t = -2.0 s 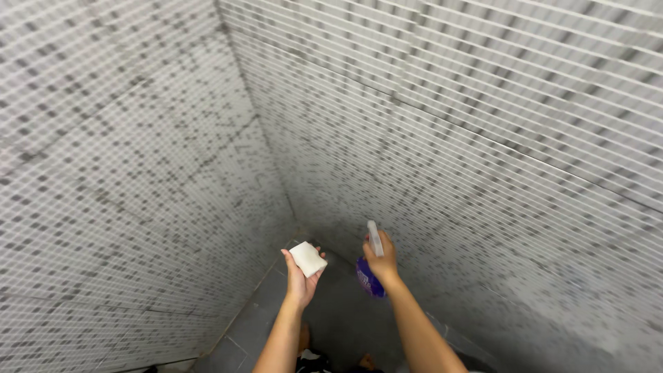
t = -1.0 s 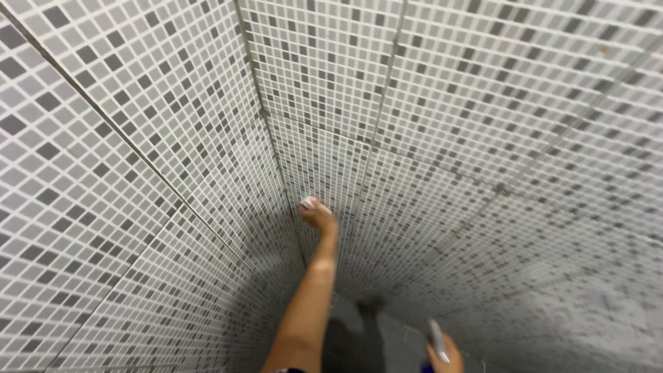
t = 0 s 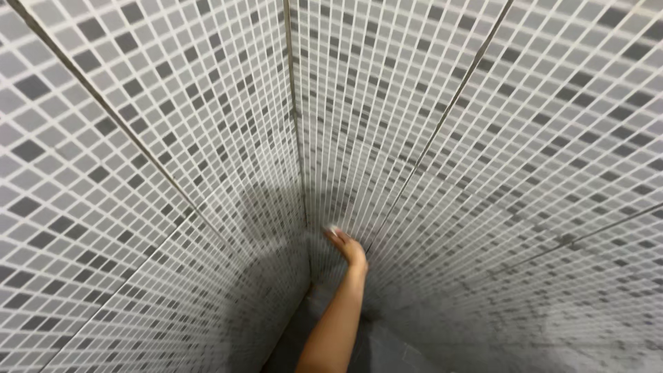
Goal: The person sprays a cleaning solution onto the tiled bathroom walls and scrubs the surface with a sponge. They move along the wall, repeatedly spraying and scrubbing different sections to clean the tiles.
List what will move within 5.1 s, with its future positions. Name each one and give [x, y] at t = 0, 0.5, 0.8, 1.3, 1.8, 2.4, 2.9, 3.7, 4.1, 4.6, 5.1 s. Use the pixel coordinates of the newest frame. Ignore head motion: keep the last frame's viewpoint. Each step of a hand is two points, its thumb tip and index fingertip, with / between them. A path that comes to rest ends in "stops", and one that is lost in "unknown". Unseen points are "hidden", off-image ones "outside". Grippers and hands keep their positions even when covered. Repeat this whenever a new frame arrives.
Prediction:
white sponge: [336, 230] [337, 251] hidden hidden hidden hidden hidden hidden hidden [363, 254] [345, 253]
purple spray bottle: [436, 364] [423, 365] [404, 355] [407, 360] [400, 345] [406, 347] [414, 370] [420, 372] [407, 344] [412, 352] [419, 356]
left hand: [333, 231]/[326, 227] [343, 245]/[348, 246] unknown
right hand: [441, 344]/[449, 334] [442, 347]/[449, 337] [417, 336]/[424, 321] [423, 338]/[430, 327] [413, 324]/[421, 312] [418, 326]/[425, 314] [426, 356]/[434, 339] [440, 356]/[447, 342] [424, 330]/[429, 319] [426, 331]/[433, 319] [438, 338]/[446, 325]

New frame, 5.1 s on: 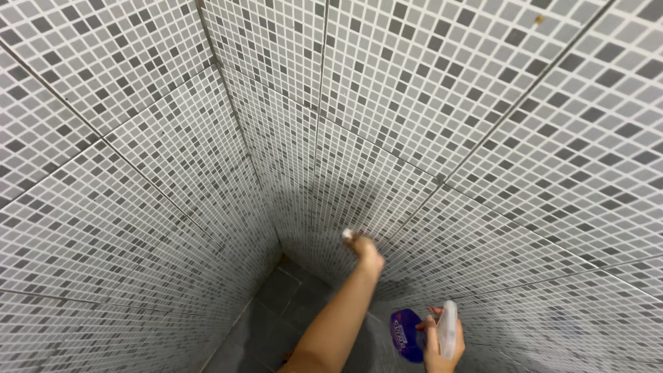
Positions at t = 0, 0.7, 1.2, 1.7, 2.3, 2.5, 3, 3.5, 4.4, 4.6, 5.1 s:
white sponge: [349, 235] hidden hidden hidden hidden hidden hidden hidden [410, 249] [374, 253] [382, 261]
purple spray bottle: [411, 334] [408, 340] [409, 334] [426, 353] [416, 347] [421, 353] [457, 356] [446, 360] [459, 357] [461, 355] [451, 349]
right hand: [431, 319]/[440, 307] [425, 327]/[436, 312] [429, 320]/[437, 311] [447, 340]/[455, 333] [442, 336]/[458, 321] [452, 340]/[463, 326] [479, 341]/[486, 329] [467, 342]/[472, 332] [482, 341]/[488, 331] [490, 338]/[499, 327] [473, 336]/[482, 326]

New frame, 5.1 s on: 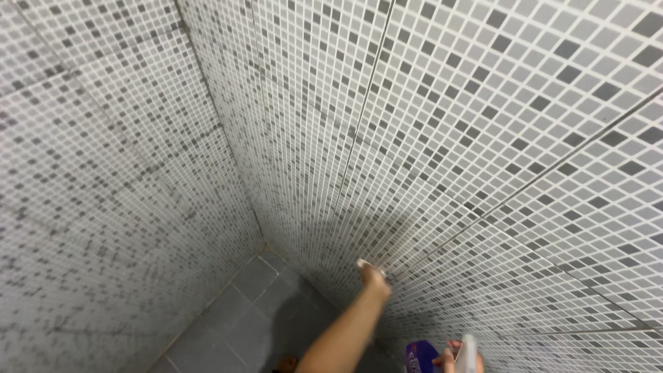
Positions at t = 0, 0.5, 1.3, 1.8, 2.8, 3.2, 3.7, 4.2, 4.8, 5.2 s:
white sponge: [368, 265] [332, 235] [371, 267] [399, 286] [402, 299] [426, 305] [436, 312] [468, 326] [452, 341] [481, 363]
purple spray bottle: [426, 356] [396, 345] [374, 346] [403, 371] outside outside outside outside outside outside
left hand: [360, 258]/[361, 261] [339, 233]/[337, 234] [366, 256]/[371, 258] [391, 274]/[395, 275] [403, 292]/[410, 289] [423, 297]/[430, 293] [434, 303]/[439, 296] [464, 327]/[468, 324] [452, 333]/[456, 322] [478, 352]/[490, 355]
right hand: [448, 345]/[458, 335] [415, 336]/[427, 323] [394, 340]/[405, 333] [426, 366]/[438, 358] outside outside outside outside outside outside

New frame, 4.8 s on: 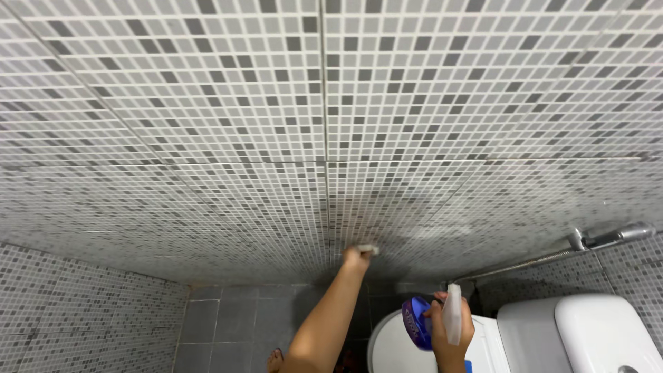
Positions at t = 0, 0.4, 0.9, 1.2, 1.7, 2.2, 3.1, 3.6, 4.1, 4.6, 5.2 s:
white sponge: [368, 249] [392, 249] [394, 253] [408, 240] [406, 227] [313, 239] [93, 239] [169, 226] [313, 228] [395, 219] [338, 235]
purple spray bottle: [421, 321] [422, 320] [432, 318] [439, 324] [431, 318] [397, 308] [285, 290] [306, 286] [381, 276] [442, 287] [404, 272]
left hand: [364, 243]/[363, 233] [387, 243]/[395, 239] [390, 244]/[399, 241] [402, 240]/[410, 239] [393, 228]/[402, 224] [298, 240]/[311, 238] [90, 230]/[97, 229] [194, 223]/[160, 232] [338, 227]/[302, 232] [427, 214]/[384, 224] [352, 224]/[329, 241]
right hand: [434, 305]/[440, 296] [436, 303]/[442, 295] [447, 303]/[453, 296] [454, 306]/[460, 298] [446, 300]/[453, 293] [407, 286]/[413, 276] [292, 257]/[298, 247] [316, 258]/[321, 248] [392, 256]/[398, 245] [463, 267]/[470, 261] [421, 252]/[427, 246]

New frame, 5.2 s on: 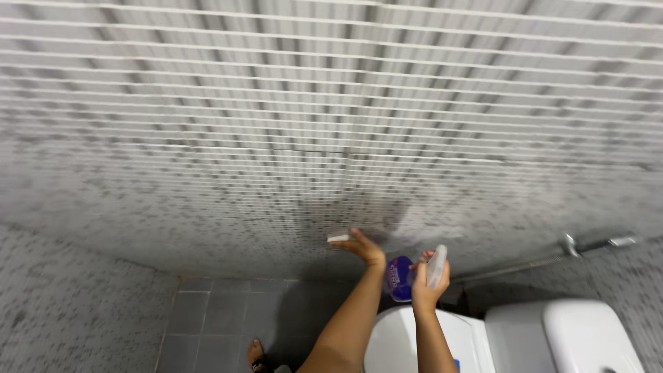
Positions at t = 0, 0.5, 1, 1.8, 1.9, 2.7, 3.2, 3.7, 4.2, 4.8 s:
white sponge: [339, 237] [224, 253] [147, 240] [182, 257] [198, 260] [371, 250] [399, 238] [344, 224] [236, 229] [120, 216]
purple spray bottle: [404, 278] [305, 280] [204, 282] [222, 287] [244, 285] [417, 302] [418, 311] [379, 291] [287, 290] [259, 295]
left hand: [354, 227]/[329, 243] [231, 248]/[216, 256] [150, 236]/[138, 242] [179, 248]/[173, 258] [197, 249]/[191, 260] [341, 249]/[357, 235] [352, 240]/[388, 230] [289, 232]/[338, 230] [172, 242]/[226, 229] [58, 219]/[97, 211]
right hand: [422, 259]/[428, 253] [314, 263]/[319, 255] [211, 266]/[215, 254] [230, 272]/[235, 262] [253, 270]/[258, 261] [437, 298]/[449, 294] [440, 303]/[451, 299] [397, 278]/[405, 271] [297, 271]/[302, 261] [269, 276]/[273, 263]

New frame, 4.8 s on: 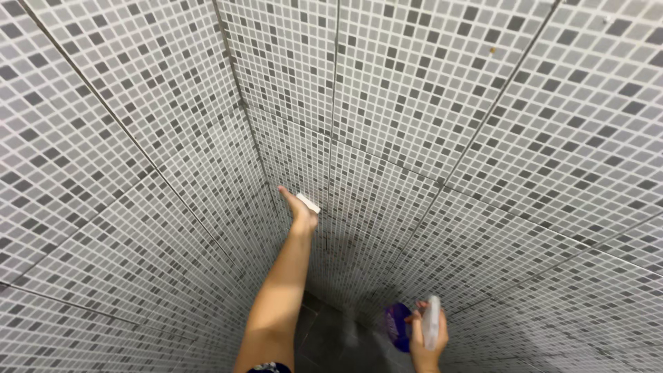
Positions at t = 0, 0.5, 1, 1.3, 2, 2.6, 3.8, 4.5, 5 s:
white sponge: [309, 203] [326, 211] [436, 284] [517, 325] [536, 368] [359, 288] [335, 256] [427, 286] [499, 296]
purple spray bottle: [402, 325] [412, 325] outside outside outside outside [364, 310] [412, 357] [457, 357]
left hand: [280, 188]/[292, 193] [345, 221]/[316, 214] [467, 301]/[423, 284] [546, 329]/[498, 323] [480, 343]/[517, 341] [325, 271]/[358, 264] [317, 245]/[355, 240] [411, 286]/[424, 261] outside/[471, 324]
right hand: [417, 312]/[424, 302] [434, 312]/[444, 304] outside outside outside outside [378, 284]/[382, 275] [427, 321]/[421, 303] [456, 325]/[478, 304]

